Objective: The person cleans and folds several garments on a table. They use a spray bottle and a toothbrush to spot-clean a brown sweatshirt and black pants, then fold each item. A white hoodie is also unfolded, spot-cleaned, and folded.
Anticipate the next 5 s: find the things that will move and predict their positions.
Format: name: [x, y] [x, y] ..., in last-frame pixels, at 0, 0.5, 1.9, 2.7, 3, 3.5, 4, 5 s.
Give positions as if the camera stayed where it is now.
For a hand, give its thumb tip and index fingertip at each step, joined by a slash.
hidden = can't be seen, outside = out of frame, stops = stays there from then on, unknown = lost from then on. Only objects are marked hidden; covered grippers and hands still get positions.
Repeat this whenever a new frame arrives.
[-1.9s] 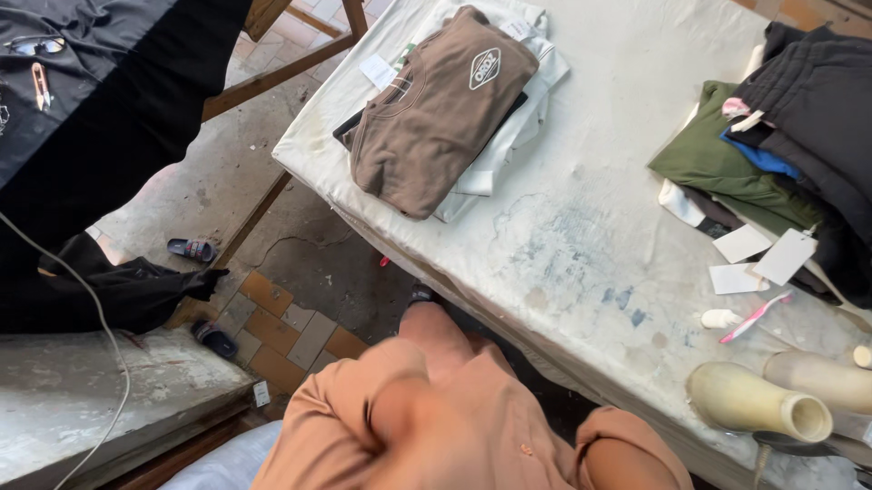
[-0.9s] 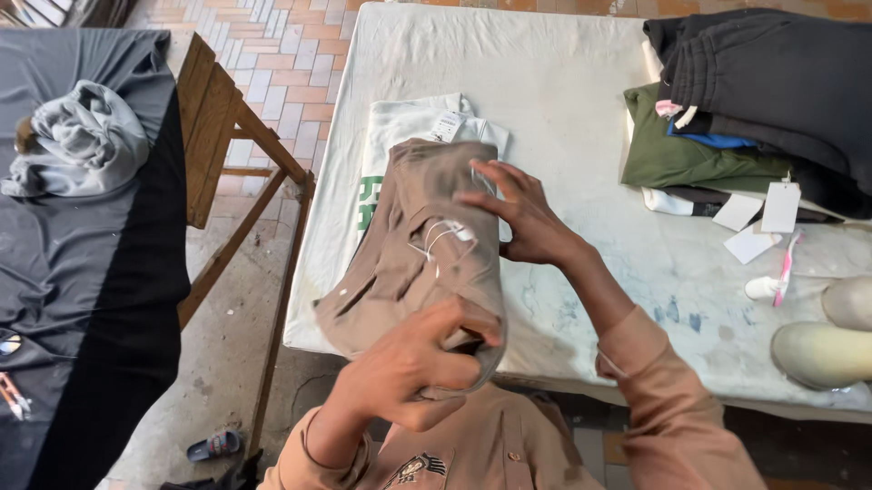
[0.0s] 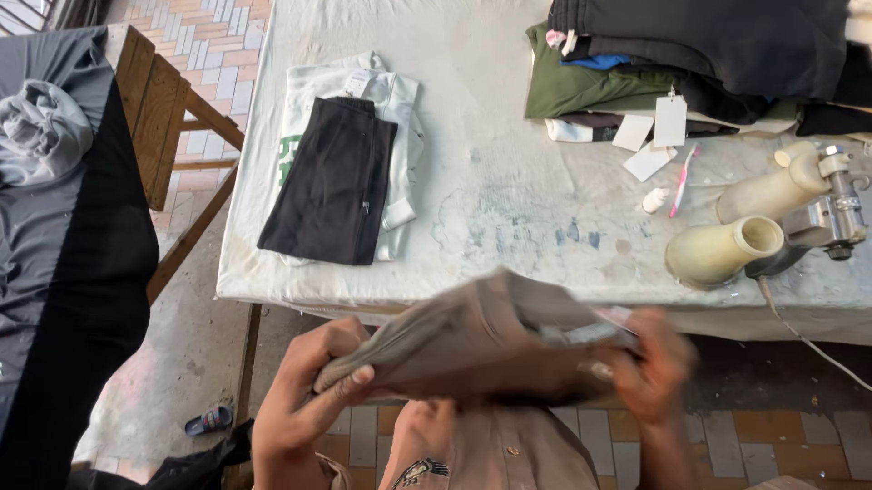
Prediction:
brown ORDZ sweatshirt: [484, 347] [553, 370] [492, 178] [502, 239] [503, 227] stops
left hand: [374, 375]/[357, 374] [342, 376]/[320, 374] [425, 260]/[399, 252] [421, 359]/[412, 360] [400, 288]/[380, 277] [470, 215]/[459, 185] stops
right hand: [618, 339]/[615, 324] [726, 366]/[778, 365] [642, 254]/[640, 228] [601, 347]/[610, 352] [594, 297]/[602, 298] [523, 237]/[547, 196] [500, 271]/[506, 237] [501, 260]/[501, 238]

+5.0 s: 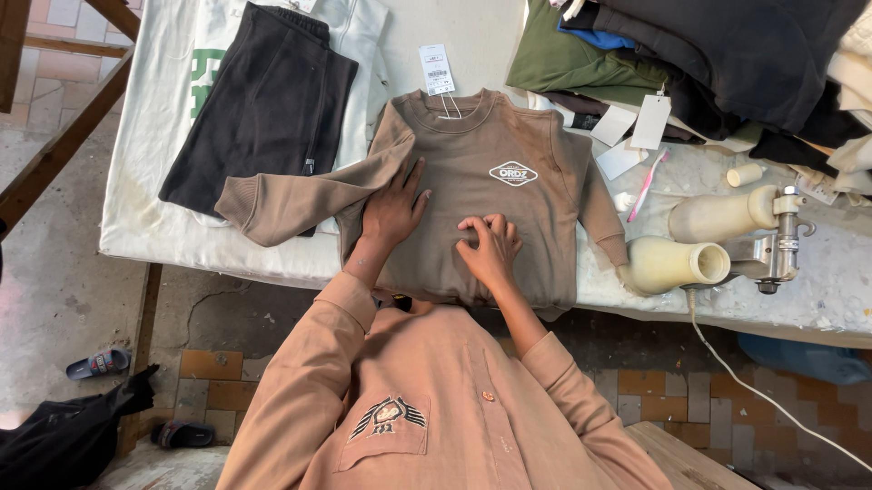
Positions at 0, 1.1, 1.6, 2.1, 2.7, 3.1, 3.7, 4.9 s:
brown ORDZ sweatshirt: [466, 197] [466, 197] [467, 202] [481, 203] [486, 196] [486, 196] [486, 196] [459, 171]
left hand: [434, 187]/[424, 149] [283, 216]/[210, 210] [333, 228]/[325, 201] [439, 289]/[447, 265] [476, 336]/[493, 317] [475, 378]/[491, 360] [417, 182]/[435, 155] [356, 169]/[370, 152]
right hand: [455, 240]/[458, 217] [525, 266]/[542, 238] [490, 273]/[521, 232] [487, 279]/[489, 257] [495, 314]/[485, 322] [518, 323]/[503, 361] [471, 319]/[450, 295] [379, 228]/[390, 187]

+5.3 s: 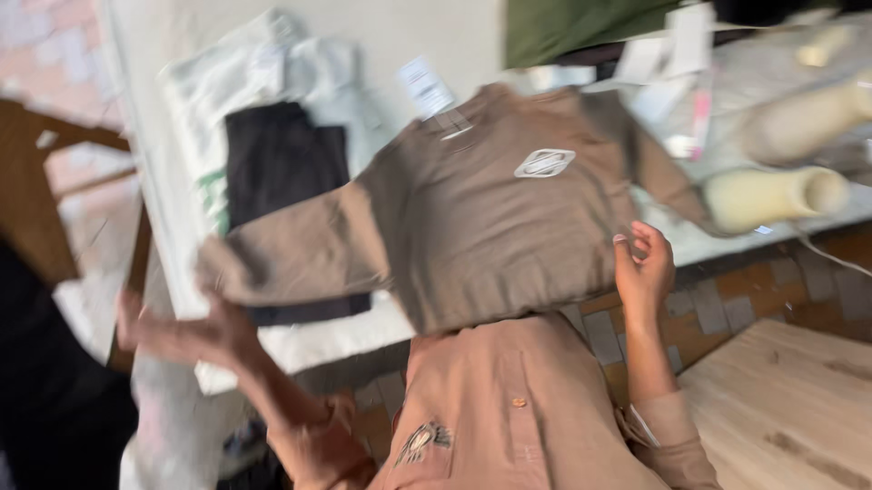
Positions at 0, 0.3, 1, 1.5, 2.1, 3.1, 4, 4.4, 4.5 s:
brown ORDZ sweatshirt: [501, 215] [495, 218] [517, 214] [487, 215] [485, 213] [487, 228] [623, 371] [491, 180] [489, 173]
left hand: [197, 283]/[137, 314] [390, 224]/[360, 207] [431, 205]/[445, 190] [389, 257]/[390, 252] [423, 268]/[417, 270] [459, 339]/[460, 336] outside [349, 158]/[340, 153] [376, 250]/[337, 233]
right hand: [614, 233]/[632, 218] [660, 208]/[688, 212] [534, 222]/[537, 210] [562, 201]/[556, 191] [513, 223]/[504, 162] [645, 277]/[637, 282] outside [681, 54]/[662, 55] [628, 151]/[629, 151]

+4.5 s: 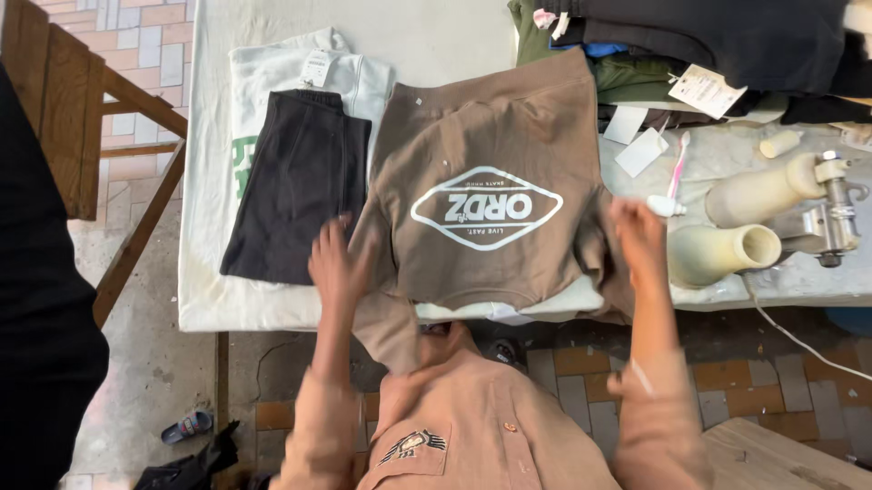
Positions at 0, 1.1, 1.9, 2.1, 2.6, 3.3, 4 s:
brown ORDZ sweatshirt: [488, 193] [483, 214] [434, 206] [387, 169] [510, 196] [434, 187] [434, 201]
small white sticker: [418, 102] [418, 102] [504, 98] [593, 114] [574, 197] [558, 263] [571, 272]
left hand: [375, 232]/[344, 209] [376, 291]/[366, 323] [249, 190]/[221, 177] outside [516, 159]/[503, 104] unknown
right hand: [608, 193]/[610, 197] [580, 347]/[574, 326] [506, 106]/[492, 106] [607, 133]/[583, 105] [590, 270]/[592, 260] [576, 266]/[576, 280] [588, 280]/[594, 289]

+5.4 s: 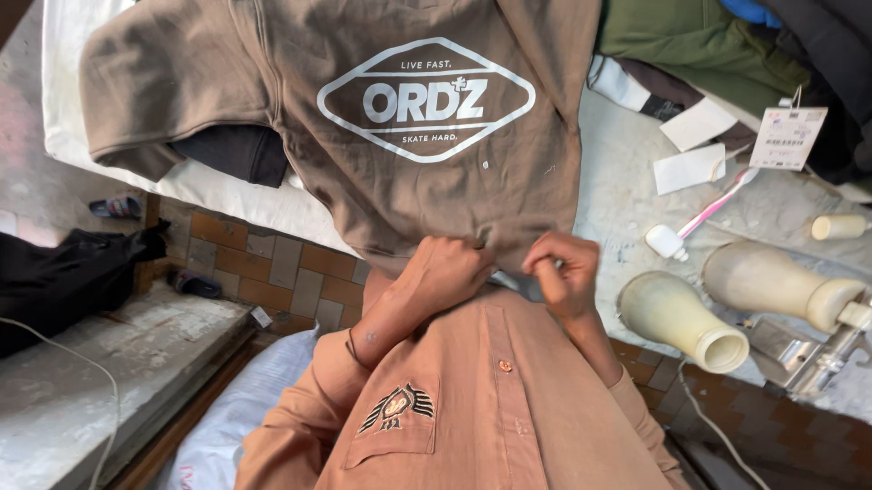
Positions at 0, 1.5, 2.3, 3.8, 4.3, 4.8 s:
brown ORDZ sweatshirt: [429, 122] [430, 121] [399, 74] [492, 179] [496, 185] [499, 203]
open cream plastic bottle: [679, 321] [679, 321] [689, 328] [614, 355] [614, 355] hidden
small white sticker: hidden hidden hidden [690, 399] [715, 400] [679, 415]
left hand: [485, 266]/[479, 263] [444, 282]/[467, 250] [529, 27]/outside [579, 281]/[577, 263] [558, 321]/[558, 311] [564, 371]/[548, 317]
right hand: [528, 245]/[519, 249] [535, 266]/[534, 254] [676, 315]/[748, 330] [600, 300]/[646, 287] [643, 295]/[646, 295] [614, 315]/[615, 322]

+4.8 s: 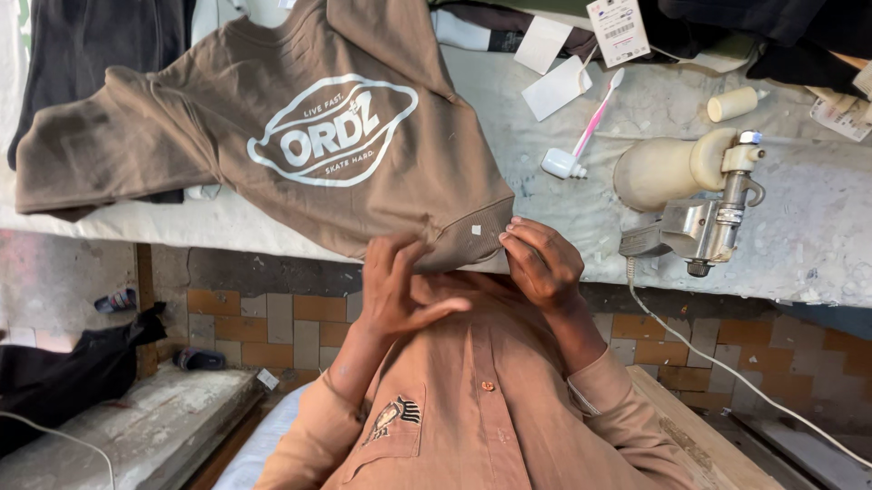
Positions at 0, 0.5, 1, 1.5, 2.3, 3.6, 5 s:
small white sticker: [476, 230] [476, 230] [476, 230] [476, 230] [470, 269] [465, 268] hidden
left hand: [469, 298]/[431, 243] [502, 255]/[482, 197] [458, 277]/[471, 263] [458, 279]/[472, 265] [461, 275]/[471, 267] [472, 268]/[478, 229] [480, 276]/[479, 228]
right hand: [510, 232]/[507, 236] [511, 241]/[509, 227] [514, 246]/[512, 254] [503, 263]/[504, 258] [487, 262]/[492, 256] [480, 264]/[495, 260] [574, 230]/[581, 235]

